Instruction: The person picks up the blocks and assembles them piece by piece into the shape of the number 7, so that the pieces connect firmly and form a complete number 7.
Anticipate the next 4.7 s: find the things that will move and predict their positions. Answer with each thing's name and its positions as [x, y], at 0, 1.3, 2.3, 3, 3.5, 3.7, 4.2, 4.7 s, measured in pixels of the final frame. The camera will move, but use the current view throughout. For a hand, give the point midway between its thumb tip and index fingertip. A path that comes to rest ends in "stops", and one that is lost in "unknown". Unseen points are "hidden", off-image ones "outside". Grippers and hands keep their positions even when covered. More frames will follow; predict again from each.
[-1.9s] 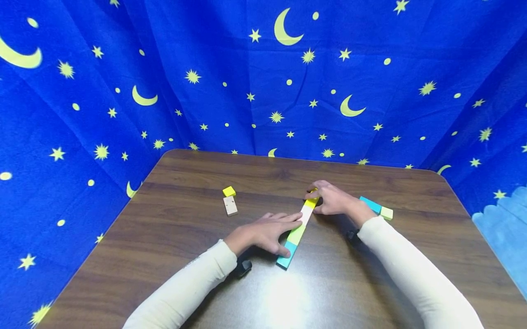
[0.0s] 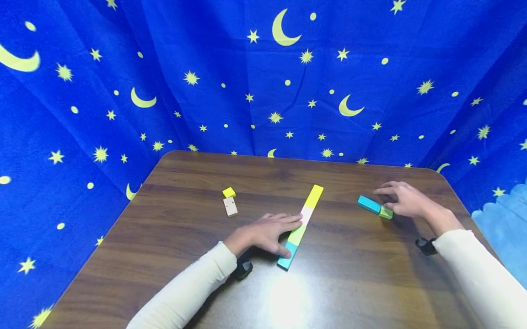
small light green block: [386, 213] [388, 210] [384, 192] [358, 181] [334, 180] [329, 180] [325, 180] [324, 180]
right hand: [377, 199] [383, 212] [381, 192] [354, 181] [331, 179] [327, 180] [325, 179] [322, 179]

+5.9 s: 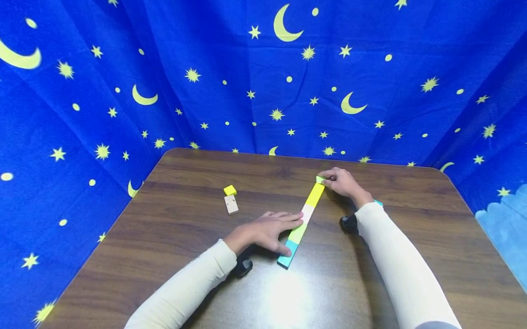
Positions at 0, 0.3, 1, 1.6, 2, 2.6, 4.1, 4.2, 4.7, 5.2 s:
long teal block: [377, 203] [377, 203] [377, 203] [377, 203] [377, 203] [370, 203] [343, 179] [337, 177] [324, 171] [315, 172]
right hand: [319, 178] [319, 178] [322, 177] [350, 183] [368, 193] [365, 202] [338, 175] [334, 173] [321, 168] [312, 169]

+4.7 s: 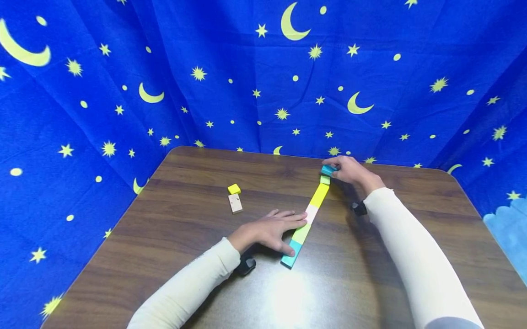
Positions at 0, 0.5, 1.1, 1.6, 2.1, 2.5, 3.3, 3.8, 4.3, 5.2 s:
long teal block: [329, 171] [320, 172] [308, 176] stops
right hand: [326, 169] [316, 169] [304, 174] [305, 176] [319, 175] [316, 173] [311, 175] [313, 175] [316, 175] [322, 174]

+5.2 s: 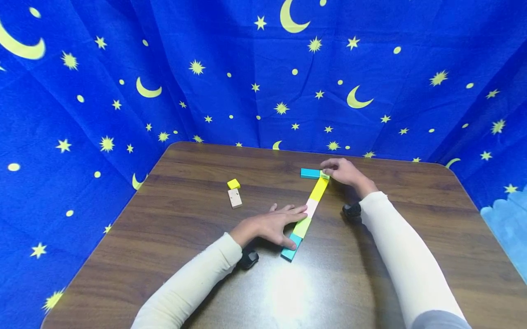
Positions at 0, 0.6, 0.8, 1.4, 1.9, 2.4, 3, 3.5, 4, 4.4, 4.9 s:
natural wood block: [235, 197] [235, 197] [235, 197] [235, 197] [235, 197] [235, 197] [235, 200] [241, 200] [263, 194] [277, 182] [285, 175]
left hand: [301, 230] [263, 206] [258, 207] [252, 206] [249, 201] [242, 193] [234, 199] [238, 202] [261, 194] [275, 183] [282, 175]
right hand: [321, 168] [336, 178] [336, 180] [320, 176] [314, 179] stops

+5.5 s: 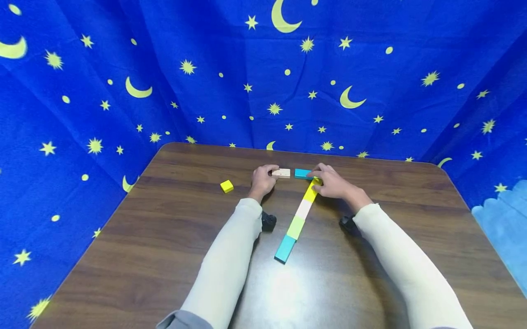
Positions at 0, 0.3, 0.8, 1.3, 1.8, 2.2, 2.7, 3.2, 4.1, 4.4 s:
left hand: [276, 171] [279, 170] [281, 170] [281, 170] [281, 169] [267, 163] [238, 181] [224, 189] stops

